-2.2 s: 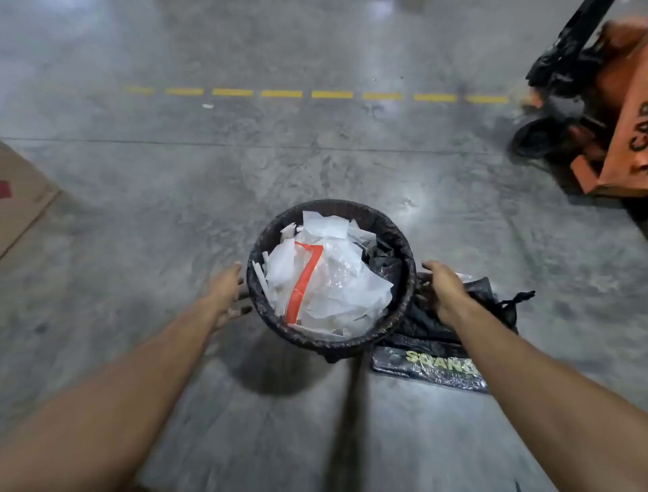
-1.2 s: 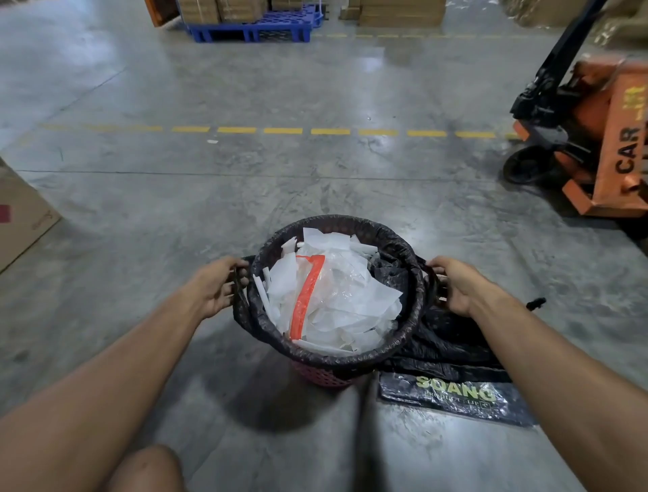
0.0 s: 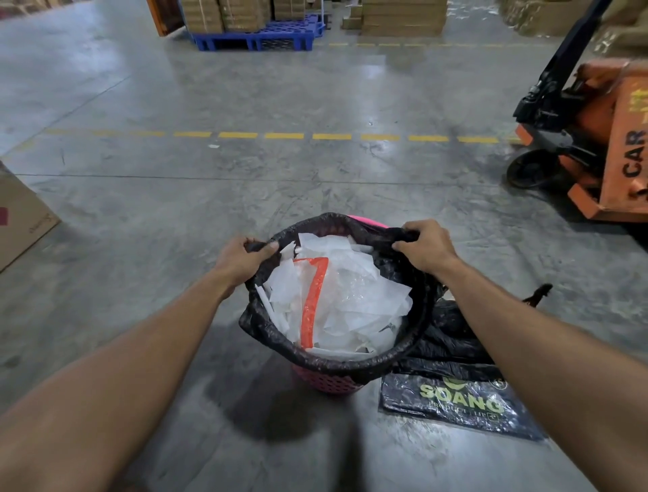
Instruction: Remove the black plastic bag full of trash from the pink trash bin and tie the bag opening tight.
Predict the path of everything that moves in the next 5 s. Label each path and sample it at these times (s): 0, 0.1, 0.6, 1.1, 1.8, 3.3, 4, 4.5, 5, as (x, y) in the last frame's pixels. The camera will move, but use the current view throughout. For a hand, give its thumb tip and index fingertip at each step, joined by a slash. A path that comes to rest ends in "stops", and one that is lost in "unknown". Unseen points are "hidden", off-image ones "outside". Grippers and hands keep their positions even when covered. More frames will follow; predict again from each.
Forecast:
black bag full of trash: (339, 296) (339, 295) (338, 303) (338, 301) (343, 298) (324, 288) (340, 327) (333, 316) (324, 320)
left hand: (276, 241)/(267, 250) (264, 243)/(264, 252) (259, 260)/(255, 265) (253, 300)/(254, 307) (262, 332)/(261, 329) (189, 202)/(203, 221) (354, 273)/(365, 276) (349, 233)/(365, 252) (341, 229)/(358, 255)
right hand: (393, 247)/(398, 245) (393, 247)/(395, 248) (418, 274)/(428, 258) (429, 284)/(449, 281) (424, 336)/(435, 334) (440, 252)/(443, 267) (350, 252)/(344, 251) (366, 242)/(365, 241) (354, 304)/(355, 307)

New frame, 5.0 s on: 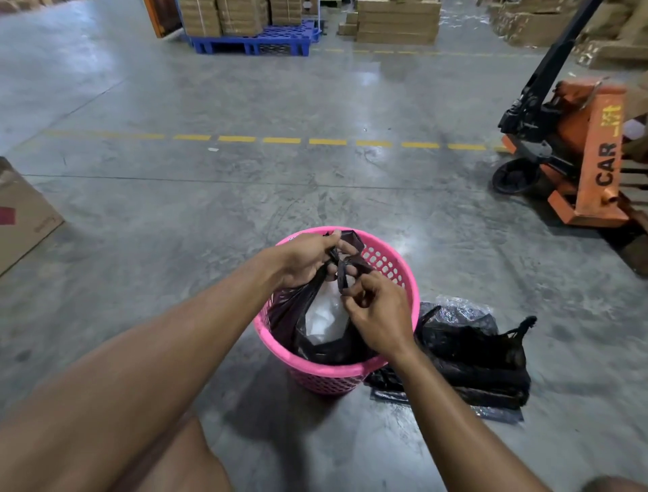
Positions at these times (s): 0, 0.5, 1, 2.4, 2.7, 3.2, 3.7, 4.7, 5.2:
black bag full of trash: (322, 312) (335, 318) (342, 311) (332, 314) (338, 315) (335, 319) (323, 322) (331, 316) (344, 313)
left hand: (338, 233)/(353, 256) (329, 280)/(335, 284) (342, 276)/(342, 273) (301, 270)/(297, 289) (327, 261)/(345, 261) (337, 267)/(342, 285) (329, 263)/(342, 265) (310, 285)/(315, 277) (332, 300)/(332, 282)
right hand: (348, 298)/(350, 301) (363, 248)/(336, 216) (354, 254)/(339, 251) (399, 277)/(390, 273) (374, 263)/(367, 260) (355, 270)/(344, 264) (332, 297)/(337, 296) (366, 289)/(358, 287) (401, 281)/(414, 266)

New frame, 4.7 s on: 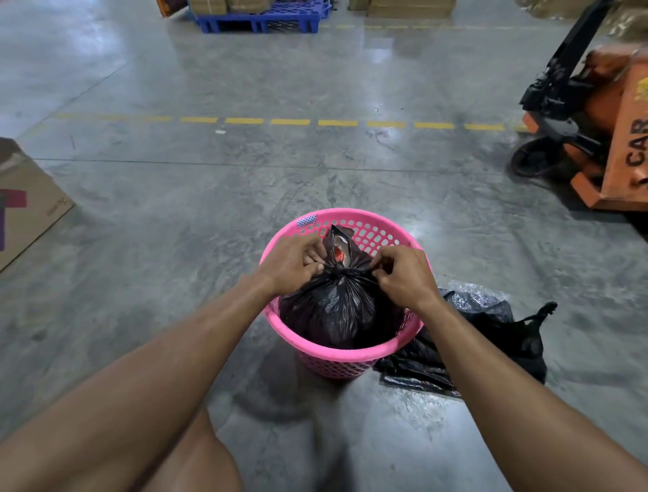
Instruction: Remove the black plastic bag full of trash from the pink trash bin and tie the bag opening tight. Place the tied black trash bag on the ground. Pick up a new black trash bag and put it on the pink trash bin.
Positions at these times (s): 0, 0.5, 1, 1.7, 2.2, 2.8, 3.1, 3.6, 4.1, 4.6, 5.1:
black bag full of trash: (340, 299) (353, 297) (358, 268) (168, 203) outside outside outside outside outside hidden hidden
pink plastic trash bin: (344, 294) (342, 293) (341, 309) (356, 287) (356, 287) (356, 287) (356, 287) (356, 287) (356, 287) (356, 287) (328, 283)
left hand: (318, 268)/(323, 260) (341, 284)/(341, 265) (336, 220)/(335, 205) (53, 138)/(56, 127) outside outside outside outside outside (276, 351)/(284, 330) (366, 359)/(345, 352)
right hand: (377, 272)/(368, 270) (414, 264)/(428, 249) (424, 275)/(427, 259) (204, 276)/(243, 129) outside outside outside outside (57, 286)/(66, 281) (379, 300)/(378, 295) (514, 344)/(538, 336)

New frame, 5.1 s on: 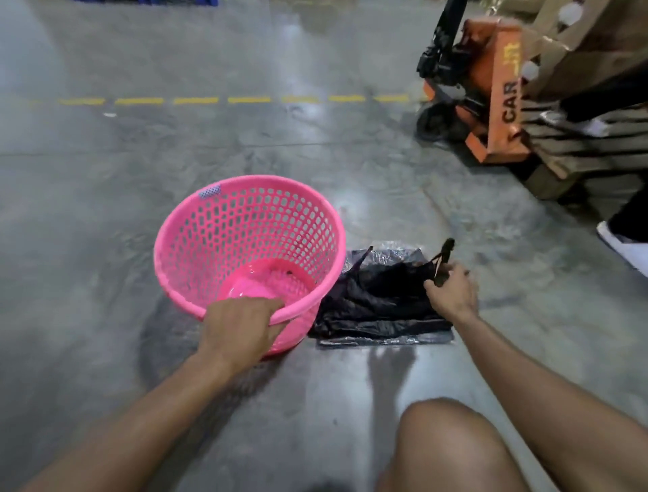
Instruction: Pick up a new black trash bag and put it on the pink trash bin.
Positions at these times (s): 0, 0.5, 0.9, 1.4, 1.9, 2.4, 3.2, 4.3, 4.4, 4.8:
pink plastic trash bin: (253, 262) (247, 263) (254, 260) (258, 259) (194, 270) stops
empty black trash bag: (380, 299) (373, 305) (379, 304) (448, 181) (268, 167) (254, 243) (264, 255) (254, 249) (255, 250) (258, 256)
left hand: (288, 320)/(267, 319) (283, 326)/(273, 318) (287, 320)/(274, 319) (312, 302)/(292, 272) (244, 113)/(228, 117) (239, 196)/(245, 213) (263, 282)/(273, 285) (150, 244)/(146, 230) (147, 265)/(142, 241) (131, 314)/(137, 246)
right hand: (425, 283)/(443, 273) (398, 316)/(406, 310) (416, 310)/(419, 307) (481, 205)/(489, 204) (336, 187)/(342, 179) (298, 217)/(301, 221) (313, 221)/(317, 230) (383, 239)/(370, 231) (380, 252)/(374, 228) (372, 273)/(374, 220)

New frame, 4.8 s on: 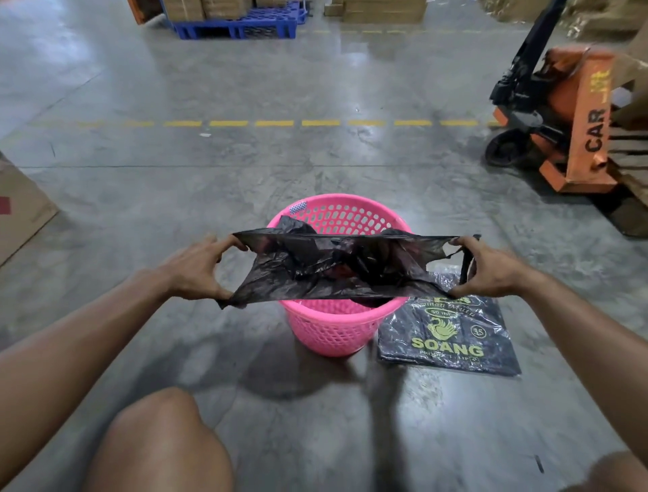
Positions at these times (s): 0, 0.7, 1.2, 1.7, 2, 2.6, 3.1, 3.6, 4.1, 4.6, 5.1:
pink plastic trash bin: (337, 279) (337, 279) (337, 279) (337, 279) (337, 279) (337, 279) (337, 279) (337, 288) (338, 276) (340, 275) (361, 268)
left hand: (243, 306)/(247, 251) (250, 255)/(246, 255) (258, 229)/(251, 222) (282, 211)/(277, 216) (281, 202)/(276, 212) (292, 217)/(289, 232) (266, 232)/(279, 251) (260, 264)/(271, 272) (287, 283)/(271, 255) (285, 283)/(267, 237) (287, 276)/(267, 235)
right hand: (447, 295)/(450, 244) (431, 256)/(431, 248) (414, 220)/(418, 222) (395, 213)/(389, 211) (385, 200)/(387, 206) (379, 203)/(385, 213) (415, 241)/(408, 254) (413, 278)/(412, 275) (407, 271)/(412, 255) (416, 273)/(416, 257) (413, 270)/(414, 258)

